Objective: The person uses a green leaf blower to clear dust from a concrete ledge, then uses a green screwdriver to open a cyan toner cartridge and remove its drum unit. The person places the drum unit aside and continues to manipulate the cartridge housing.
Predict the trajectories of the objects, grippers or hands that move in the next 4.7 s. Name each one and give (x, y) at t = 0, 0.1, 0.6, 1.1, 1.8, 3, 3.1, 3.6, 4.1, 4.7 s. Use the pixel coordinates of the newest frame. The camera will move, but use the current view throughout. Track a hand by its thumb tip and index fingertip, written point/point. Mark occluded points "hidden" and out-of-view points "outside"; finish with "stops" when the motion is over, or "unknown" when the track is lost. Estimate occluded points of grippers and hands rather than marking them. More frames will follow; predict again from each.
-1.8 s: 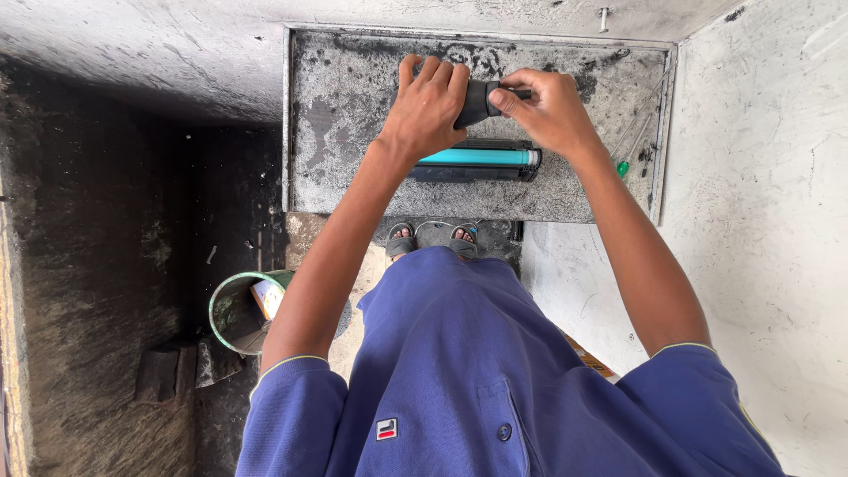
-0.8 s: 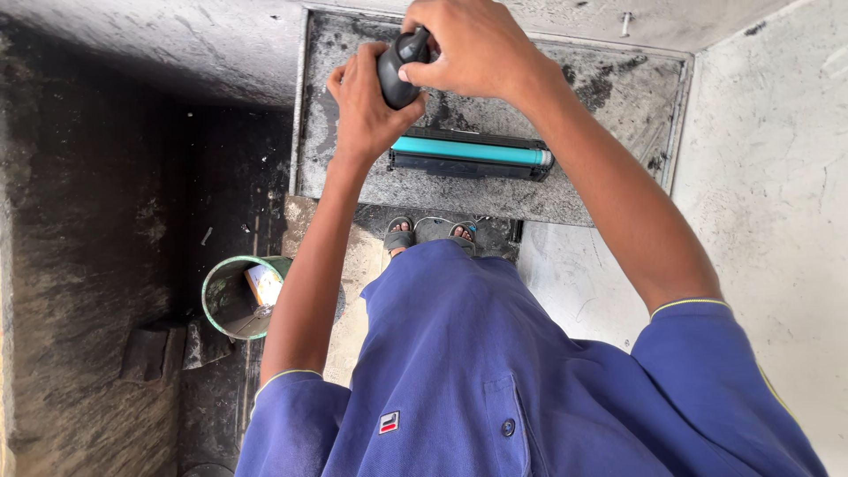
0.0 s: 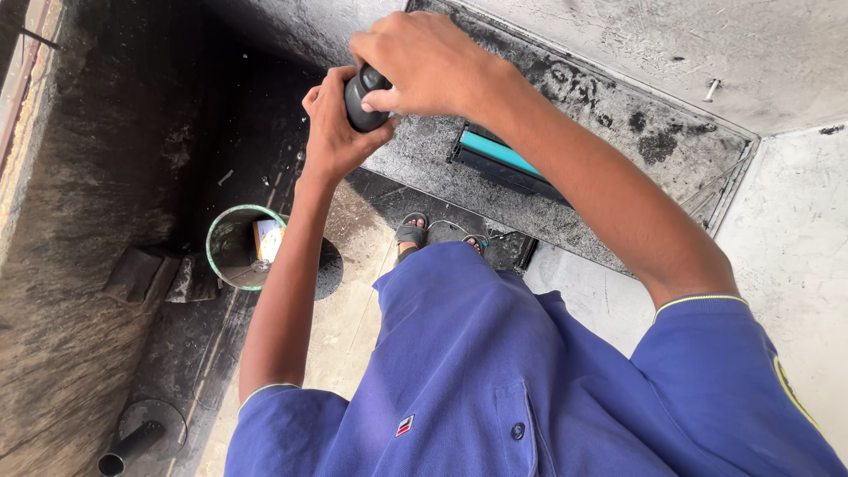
black toner bottle: (363, 105) (353, 112) (282, 186) (273, 218) (264, 255) stops
black nozzle cap: (372, 76) (360, 89) (363, 57) (528, 49) hidden (700, 170) (711, 171) (721, 158) stops
black and cyan toner cartridge: (519, 166) (519, 166) (519, 166) (519, 166) (519, 166) (519, 166) (519, 166) (519, 166) (519, 166) (556, 176)
left hand: (397, 125)/(363, 74) (385, 131)/(353, 87) (313, 204)/(273, 173) (270, 255)/(207, 247) (333, 263)/(291, 237) (369, 276)/(339, 247) (371, 276)/(341, 248) (379, 281)/(347, 253) (384, 278)/(352, 253) (381, 266)/(356, 235)
right hand: (378, 99)/(380, 64) (374, 113)/(348, 79) (371, 66)/(344, 73) (520, 85)/(527, 44) (504, 59)/(496, 48) (686, 170)/(712, 159) (698, 174)/(722, 164) (704, 160)/(735, 152) (631, 142)/(654, 129) (549, 207)/(582, 163)

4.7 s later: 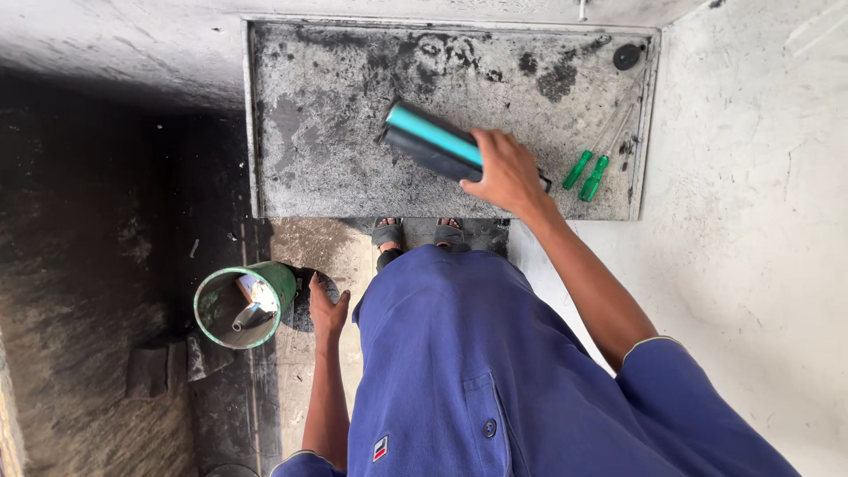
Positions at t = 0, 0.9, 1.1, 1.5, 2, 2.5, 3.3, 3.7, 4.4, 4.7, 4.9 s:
black and cyan toner cartridge: (461, 148) (646, 141) (645, 139) (641, 139) (638, 182) hidden hidden hidden hidden hidden hidden
green electric leaf blower: hidden hidden hidden hidden outside outside outside (632, 435) outside outside outside
left hand: (347, 291)/(312, 272) (337, 280)/(304, 256) (340, 281)/(307, 259) (336, 276)/(306, 251) (327, 284)/(322, 267) (322, 311)/(316, 294) (286, 353)/(281, 338) (261, 352)/(256, 339) (279, 371)/(277, 355) (282, 372)/(284, 355) (282, 377)/(284, 360)
right hand: (464, 183)/(476, 128) (622, 164)/(665, 156) (621, 160)/(672, 148) (626, 171)/(692, 156) (496, 308)/(496, 308) outside/(525, 471) (652, 470)/outside (651, 448)/(642, 446) outside outside outside

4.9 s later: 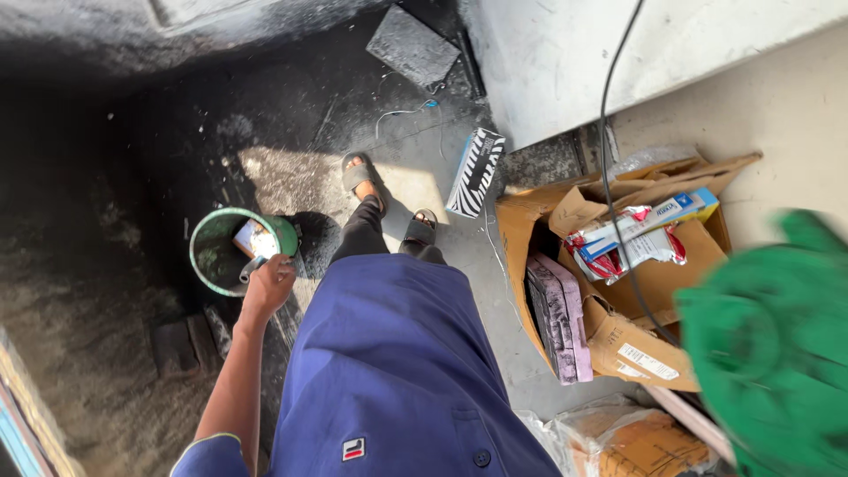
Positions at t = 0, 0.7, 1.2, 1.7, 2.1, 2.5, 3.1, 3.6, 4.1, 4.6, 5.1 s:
green electric leaf blower: (771, 351) (401, 297) (413, 289) (408, 269) (407, 253) (402, 236) (392, 230) (431, 202) (401, 231) (334, 243) (372, 192)
left hand: (288, 274)/(286, 259) (312, 353)/(304, 341) (314, 355)/(309, 341) (314, 356)/(310, 341) (315, 357)/(310, 343) (316, 359)/(310, 344) (314, 355)/(309, 341) stops
right hand: (689, 394)/(702, 350) (460, 283)/(456, 263) (468, 264)/(466, 243) (465, 246)/(461, 226) (460, 227)/(458, 210) (453, 207)/(452, 196) (444, 199)/(443, 187) (486, 167)/(487, 166) (455, 196)/(453, 186) (387, 212)/(388, 197) (422, 160)/(426, 152)

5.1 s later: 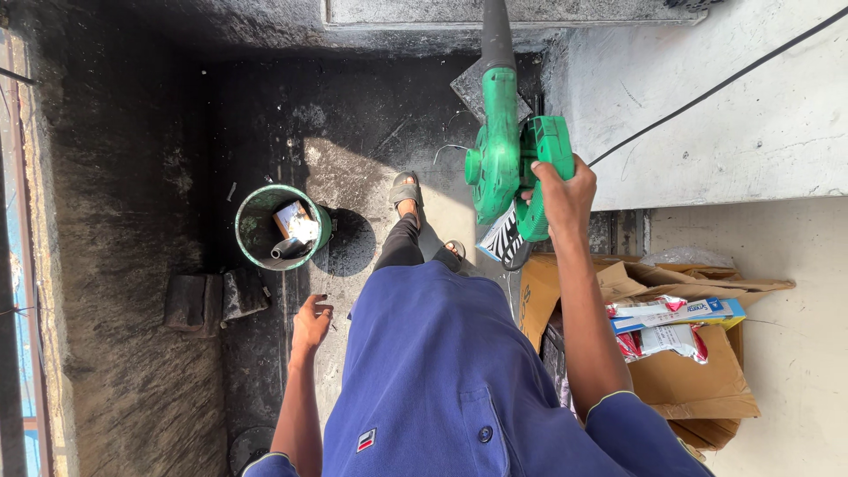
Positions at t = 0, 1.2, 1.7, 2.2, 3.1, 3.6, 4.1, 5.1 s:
green electric leaf blower: (511, 162) (519, 133) (512, 129) (472, 185) (789, 436) (719, 435) (684, 410) (649, 428)
left hand: (326, 311)/(324, 297) (329, 302)/(325, 288) (330, 300)/(326, 287) (336, 298)/(333, 283) (353, 283)/(354, 270) (348, 274)/(349, 259) (343, 287)/(340, 270) (471, 199)/(457, 156)
right hand: (538, 164)/(538, 161) (545, 127)/(546, 129) (540, 122)/(540, 121) (502, 187)/(504, 177) outside (745, 465)/outside (687, 408)/(712, 441) (702, 414)/(743, 442)

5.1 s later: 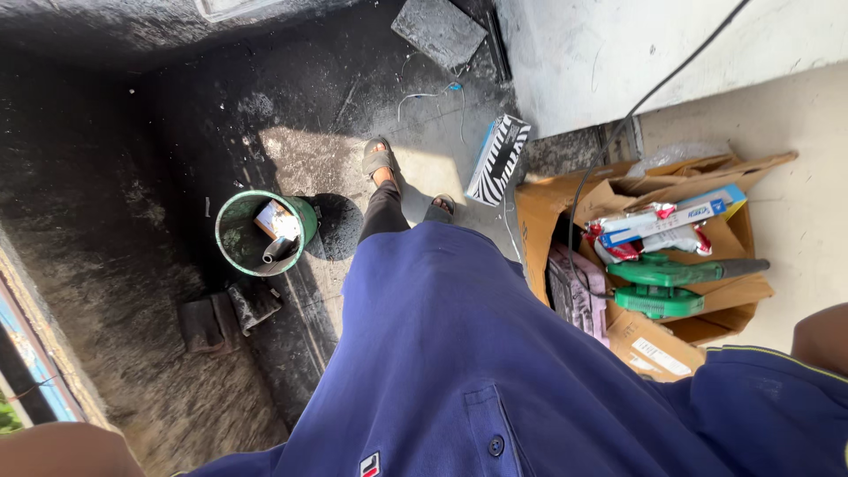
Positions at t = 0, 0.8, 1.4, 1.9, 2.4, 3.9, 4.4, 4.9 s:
left hand: (149, 186)/(127, 136) outside unknown
right hand: (692, 240)/(743, 252) (750, 209)/(845, 189) outside outside outside outside outside outside

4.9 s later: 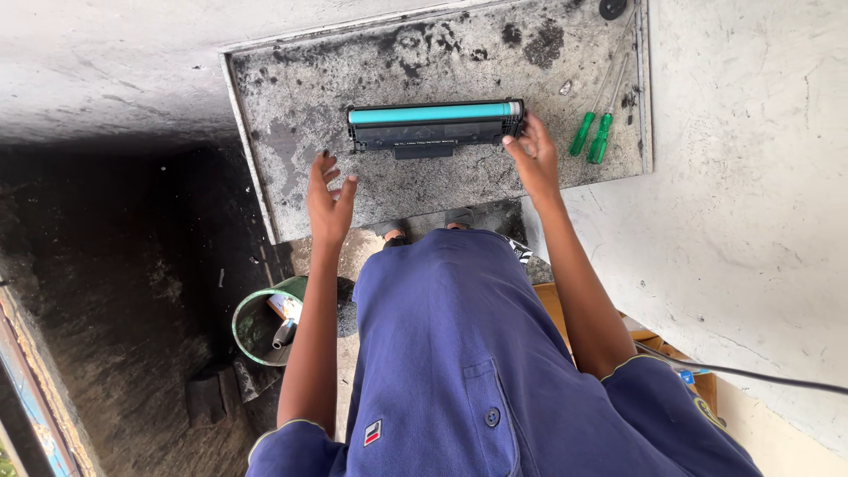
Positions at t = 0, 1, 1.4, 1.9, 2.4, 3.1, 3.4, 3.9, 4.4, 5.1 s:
black and cyan toner cartridge: (436, 127) (432, 124) (433, 121) (433, 121) (421, 111) (383, 122) (374, 142) (372, 144) (373, 151) (379, 153)
large green-handled screwdriver: (603, 130) (603, 130) (600, 125) (621, 130) (589, 190) (548, 203) (524, 213) (519, 217) (528, 213) (535, 224)
left hand: (353, 177)/(325, 155) (375, 167)/(341, 136) (365, 180)/(335, 152) (389, 155)/(388, 151) (484, 139)/(489, 76) (429, 162)/(433, 90) (411, 191)/(419, 123) (412, 196)/(421, 130) (418, 204)/(436, 138) (421, 206)/(444, 145)
right hand: (505, 139)/(524, 109) (507, 152)/(523, 118) (592, 143)/(607, 138) (618, 143)/(619, 152) (596, 208)/(595, 209) (576, 223)/(573, 217) (552, 229)/(555, 225) (545, 233)/(548, 230) (562, 226)/(551, 224) (540, 243)/(534, 224)

